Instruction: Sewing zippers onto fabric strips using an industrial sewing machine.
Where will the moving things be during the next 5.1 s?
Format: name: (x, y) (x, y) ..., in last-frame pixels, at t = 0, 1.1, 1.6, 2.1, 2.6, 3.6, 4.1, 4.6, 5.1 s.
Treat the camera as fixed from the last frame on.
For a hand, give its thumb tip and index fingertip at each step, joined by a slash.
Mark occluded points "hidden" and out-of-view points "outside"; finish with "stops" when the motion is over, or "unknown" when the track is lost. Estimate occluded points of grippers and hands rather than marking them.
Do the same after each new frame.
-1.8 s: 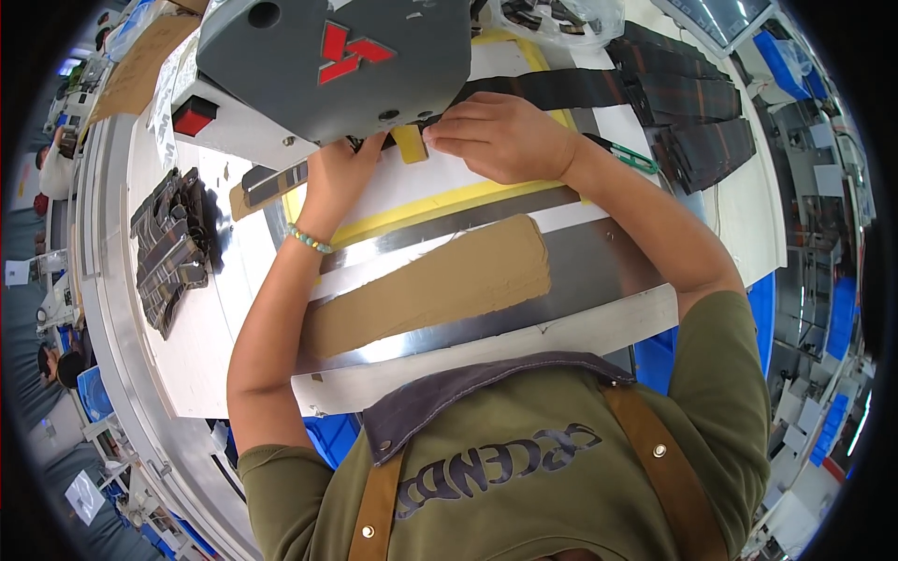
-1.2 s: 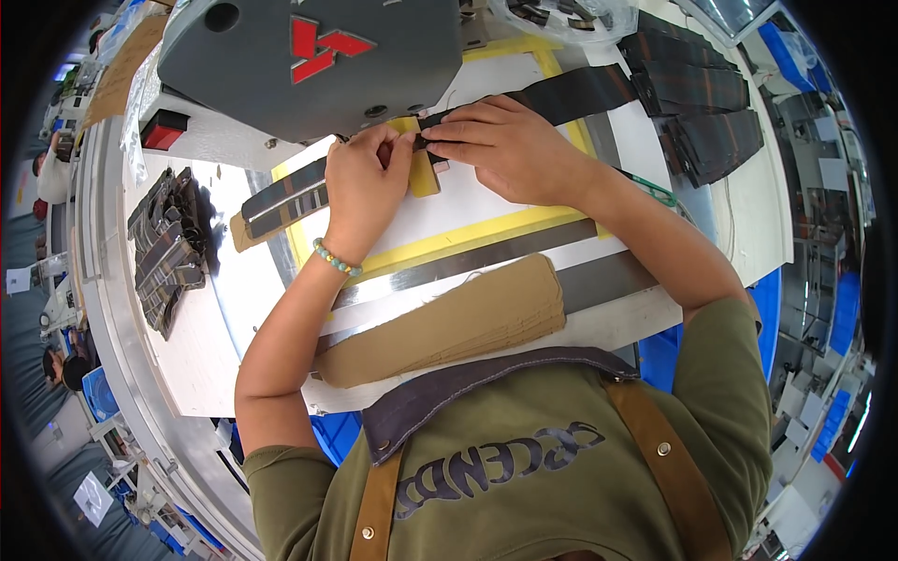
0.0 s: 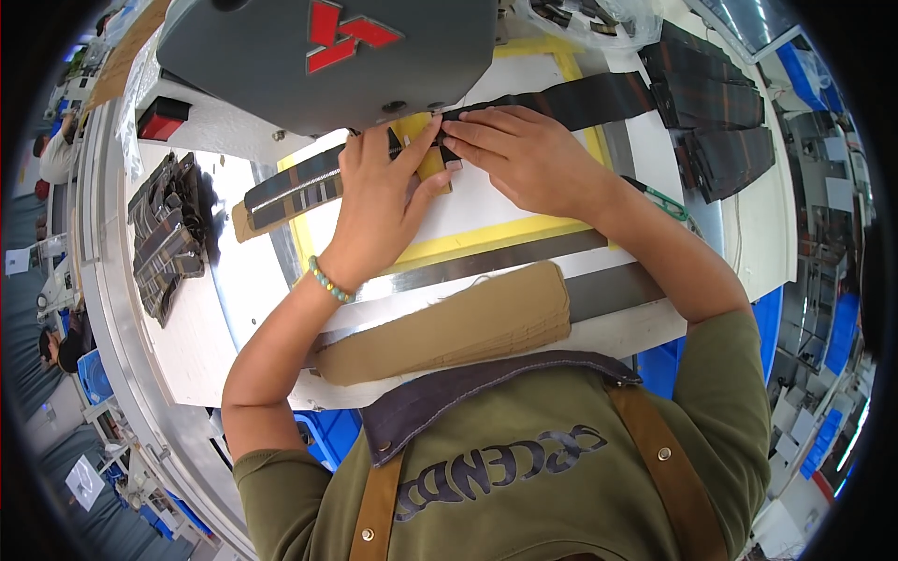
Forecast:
dark plaid fabric strip with zipper and tan backing: (441, 133) (438, 131) (439, 126) (439, 117) (429, 116) (435, 127) (436, 126) (442, 114) (437, 123)
left hand: (437, 177)/(430, 124) (416, 198)/(412, 139) (416, 197)/(412, 133) (411, 164)/(397, 120) (409, 159)/(393, 124) (409, 179)/(401, 122) (500, 437)/(545, 367) (462, 441)/(481, 419) (384, 173)/(380, 130)
right hand: (484, 164)/(453, 141) (487, 164)/(451, 142) (483, 162)/(453, 138) (477, 128)/(449, 109) (481, 116)/(448, 100) (486, 139)/(450, 120) (487, 138)/(450, 122) stops

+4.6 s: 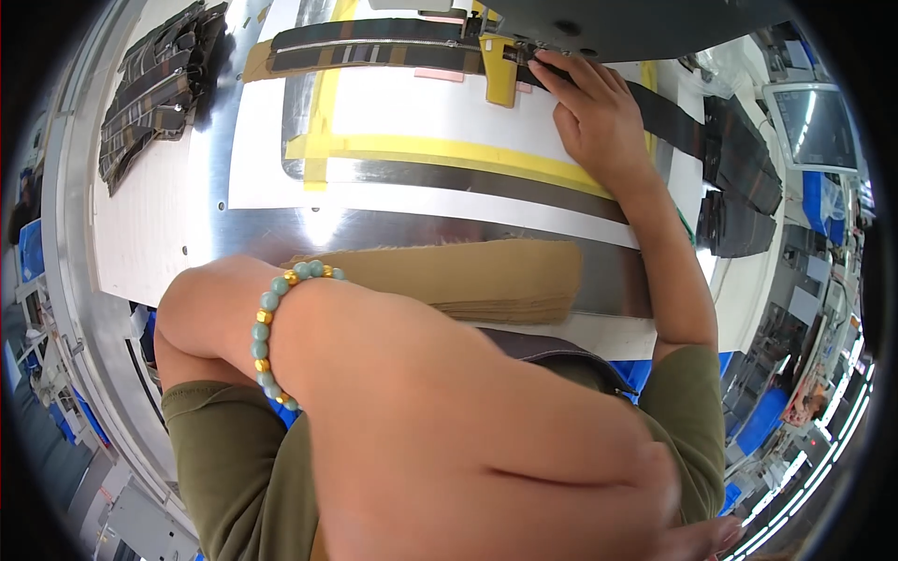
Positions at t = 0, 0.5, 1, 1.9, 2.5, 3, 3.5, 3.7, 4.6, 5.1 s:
dark plaid fabric strip with zipper and tan backing: (523, 67) (519, 72) (519, 75) (519, 78) (518, 74) (517, 73) (506, 77) (510, 80) (506, 83) (517, 76)
left hand: (492, 407)/(542, 383) (443, 94)/(461, 51) (440, 100)/(457, 55) (441, 104)/(455, 57) (442, 101)/(455, 54) (444, 100)/(454, 53) (427, 100)/(447, 52) (427, 104)/(446, 56) (425, 106)/(444, 58) (442, 102)/(454, 56)
right hand: (561, 101)/(536, 72) (559, 104)/(536, 75) (557, 111)/(535, 78) (554, 112)/(534, 81) (553, 110)/(534, 76) (552, 107)/(534, 74) (538, 112)/(524, 74) (538, 113)/(524, 77) (535, 112)/(520, 81) (548, 109)/(534, 80)

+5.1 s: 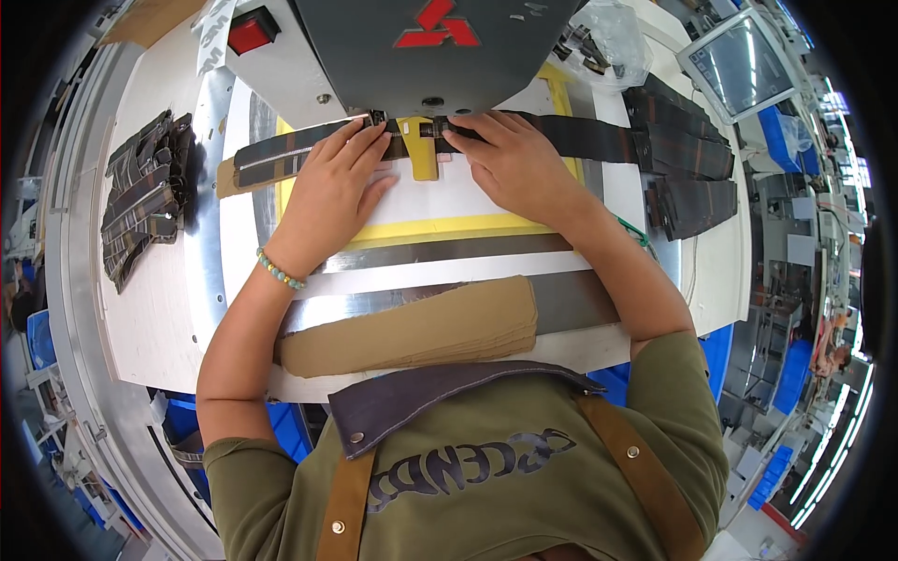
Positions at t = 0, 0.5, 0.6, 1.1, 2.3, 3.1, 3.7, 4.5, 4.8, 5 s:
dark plaid fabric strip with zipper and tan backing: (441, 139) (439, 147) (433, 157) (461, 267) (424, 230) (56, 341) (218, 272) (220, 192) (227, 175) (226, 165)
green thread snips: (636, 236) (636, 236) (636, 236) (636, 236) (496, 188) (606, 161) stops
left hand: (384, 180)/(384, 136) (382, 185)/(385, 144) (387, 193)/(385, 156) (398, 262)/(437, 230) (387, 218)/(419, 195) unknown
right hand: (476, 161)/(457, 138) (468, 163)/(456, 140) (462, 166)/(455, 154) (509, 291)/(514, 279) (478, 196)/(485, 183) (338, 311)/(320, 335) (396, 267)/(409, 254) (474, 171)/(480, 113) (488, 147)/(493, 112) (492, 150)/(490, 134)

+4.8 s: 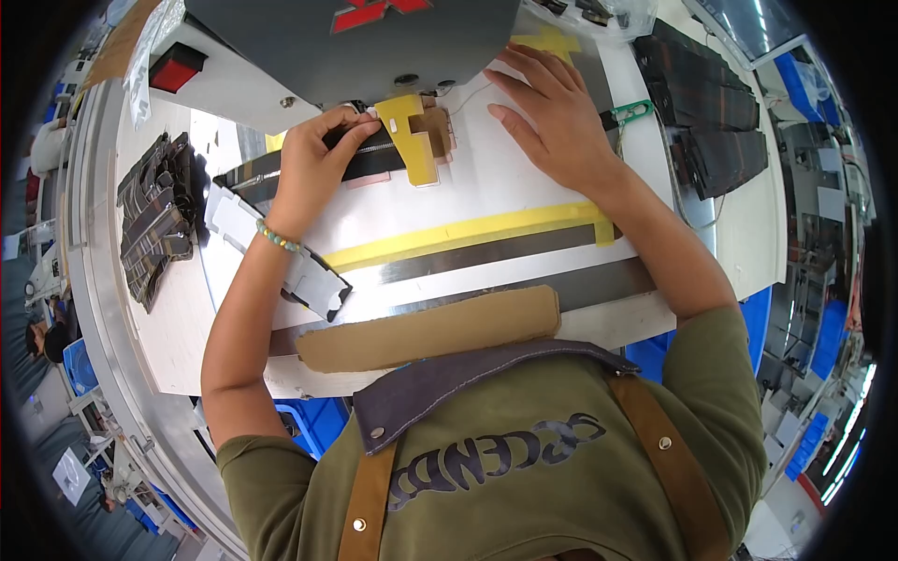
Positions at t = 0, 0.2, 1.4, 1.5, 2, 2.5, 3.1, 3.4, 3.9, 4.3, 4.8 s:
left hand: (370, 129)/(362, 130) (371, 128)/(361, 132) (358, 166)/(347, 133) (349, 155)/(336, 130) (364, 132)/(360, 122) (374, 161)/(370, 132) (384, 191)/(380, 146) stops
right hand: (493, 114)/(493, 76) (498, 116)/(493, 99) (469, 180)/(445, 146) (467, 180)/(444, 147) (485, 160)/(460, 140) (478, 167)/(453, 152) (474, 168)/(448, 142) (474, 167)/(448, 142) (477, 168)/(449, 151) (474, 168)/(454, 149) (560, 9)/(563, 6)

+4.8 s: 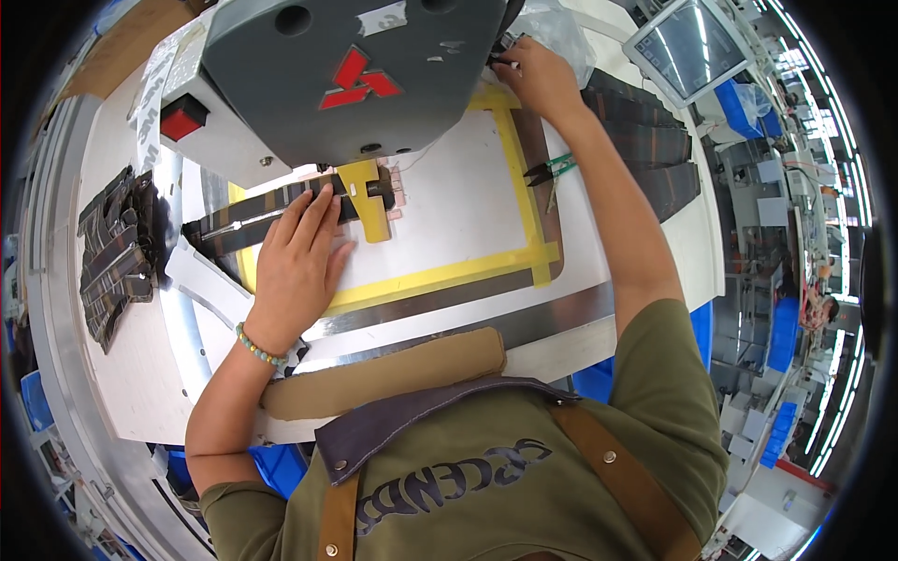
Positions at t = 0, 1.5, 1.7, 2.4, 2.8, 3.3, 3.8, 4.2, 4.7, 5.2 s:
dark plaid fabric strip with zipper and tan backing: (195, 234) (193, 244) (193, 244) (190, 246) (191, 241) (193, 239) (193, 239) (191, 239) (197, 212) (197, 207)
small folded plaid fabric tab: hidden (415, 292) (364, 259) (357, 211) (356, 198) (357, 197) (362, 194) (362, 196) (377, 183) (377, 183)
left hand: (338, 246)/(332, 200) (399, 274)/(409, 254) (366, 233)/(378, 216) (346, 238)/(349, 198) (369, 253)/(367, 190) (372, 249)/(373, 187) (362, 248)/(369, 191) (360, 248)/(365, 193) (365, 220)/(371, 169) (367, 213)/(369, 165)
right hand: (501, 65)/(504, 62) (429, 263)/(401, 253) (426, 250)/(415, 227) (408, 193)/(397, 188) (407, 189)/(395, 182) (414, 215)/(393, 195) (412, 215)/(393, 195) (412, 214)/(396, 196) (413, 179)/(407, 136) (414, 173)/(408, 134)

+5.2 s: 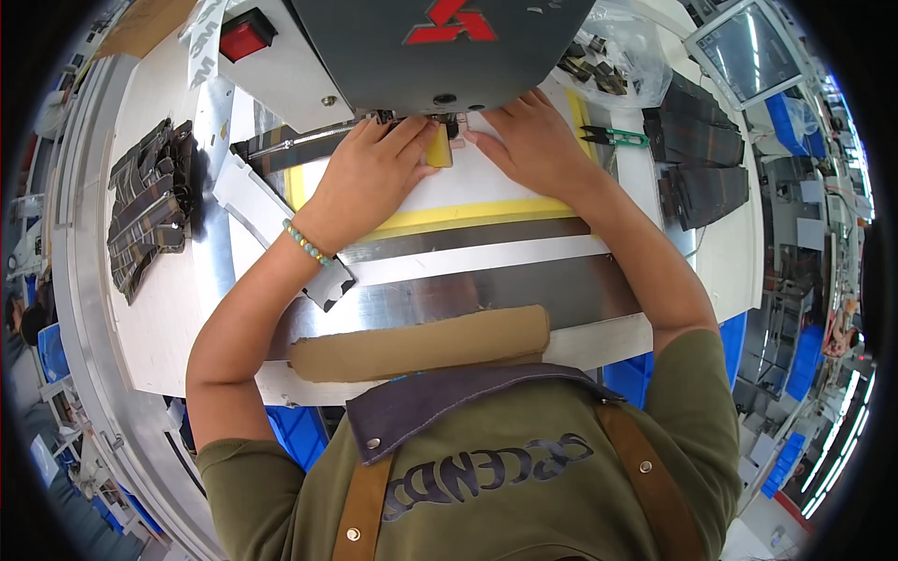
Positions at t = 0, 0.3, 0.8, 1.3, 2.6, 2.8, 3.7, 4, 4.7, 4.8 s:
dark plaid fabric strip with zipper and tan backing: (243, 153) (242, 157) (247, 176) (235, 178) (469, 145) (473, 144) (465, 139) (464, 138) (453, 126) (450, 124)
left hand: (424, 174)/(430, 126) (427, 177)/(432, 127) (329, 271)/(353, 223) (333, 204)/(327, 202) (452, 208)/(446, 169) (453, 209)/(449, 172) (410, 189)/(414, 138) (409, 185)/(412, 135) outside outside
right hand: (476, 139)/(473, 99) (476, 143)/(478, 101) (478, 167)/(480, 119) (480, 198)/(470, 198) (456, 125)/(464, 119) (488, 114)/(485, 99) (499, 164)/(467, 161) (498, 161)/(466, 159) (495, 126)/(462, 125) (496, 125)/(464, 121)

